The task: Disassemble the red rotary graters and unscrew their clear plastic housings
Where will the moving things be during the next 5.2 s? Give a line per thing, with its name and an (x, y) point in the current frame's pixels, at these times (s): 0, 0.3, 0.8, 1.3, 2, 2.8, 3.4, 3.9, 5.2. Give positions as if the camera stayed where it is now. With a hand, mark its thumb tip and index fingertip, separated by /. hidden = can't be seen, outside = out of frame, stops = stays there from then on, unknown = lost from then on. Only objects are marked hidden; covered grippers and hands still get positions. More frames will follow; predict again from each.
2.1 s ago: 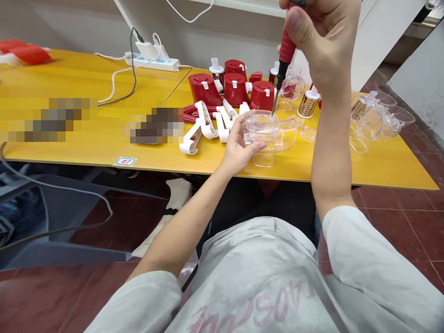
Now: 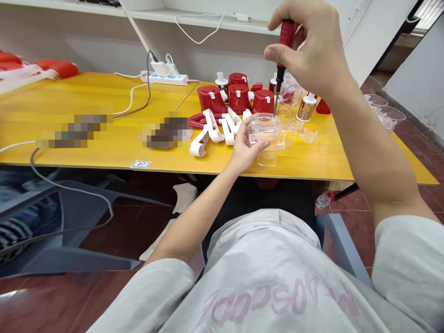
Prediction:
red and black screwdriver: (282, 66) (280, 65) (283, 65) (281, 66) (282, 64) (301, 56) (290, 76) (298, 75) (283, 78)
right hand: (272, 55)/(267, 27) (275, 60)/(264, 27) (276, 55)/(272, 9) (284, 54)/(266, 13) (279, 65)/(265, 8) (317, 46)/outside (296, 77)/(275, 25) (289, 70)/(288, 47) (284, 71)/(266, 44)

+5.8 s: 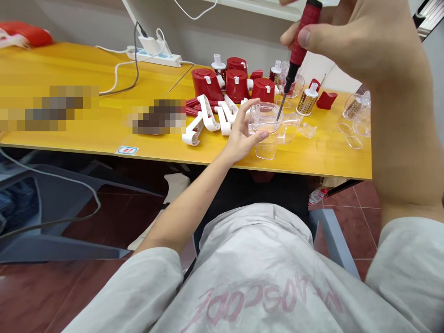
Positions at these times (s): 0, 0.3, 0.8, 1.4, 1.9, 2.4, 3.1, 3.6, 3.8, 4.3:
red and black screwdriver: (296, 58) (298, 56) (294, 52) (301, 52) (299, 52) (299, 50) (304, 52) (302, 52) (302, 50) (308, 42)
right hand: (301, 39)/outside (286, 46)/outside (290, 44)/outside (303, 29)/(293, 9) (289, 38)/(288, 7) (300, 48)/outside (293, 55)/outside (306, 64)/outside (298, 62)/(287, 1) (310, 44)/outside

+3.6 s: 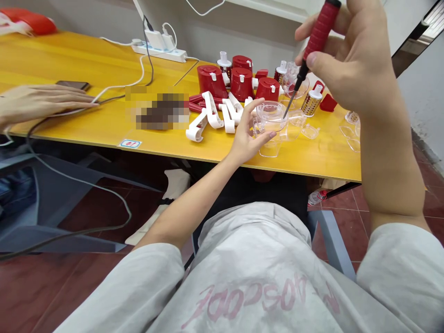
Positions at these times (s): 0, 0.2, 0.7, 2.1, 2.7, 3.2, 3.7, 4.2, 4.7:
red and black screwdriver: (310, 56) (311, 55) (317, 48) (280, 57) (273, 58) (275, 56) (280, 59) (284, 62) (277, 64)
right hand: (313, 68)/outside (305, 66)/(299, 9) (319, 50)/outside (267, 59)/(263, 24) (268, 62)/(246, 15) (263, 31)/(255, 15) unknown

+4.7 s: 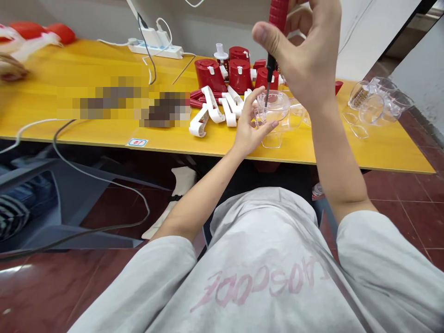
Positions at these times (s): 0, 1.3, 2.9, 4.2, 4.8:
right hand: (258, 20)/outside (261, 33)/outside unknown

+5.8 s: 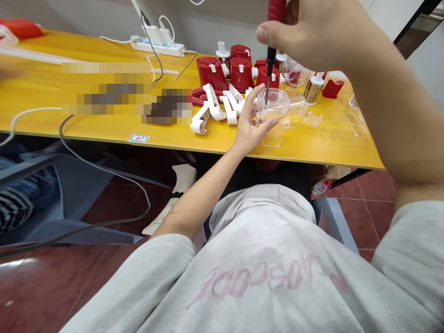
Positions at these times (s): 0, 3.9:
red and black screwdriver: (273, 41) (330, 68)
left hand: (270, 126)/(259, 87) (247, 83)/(262, 85)
right hand: (268, 37)/(279, 26) (329, 64)/(342, 39)

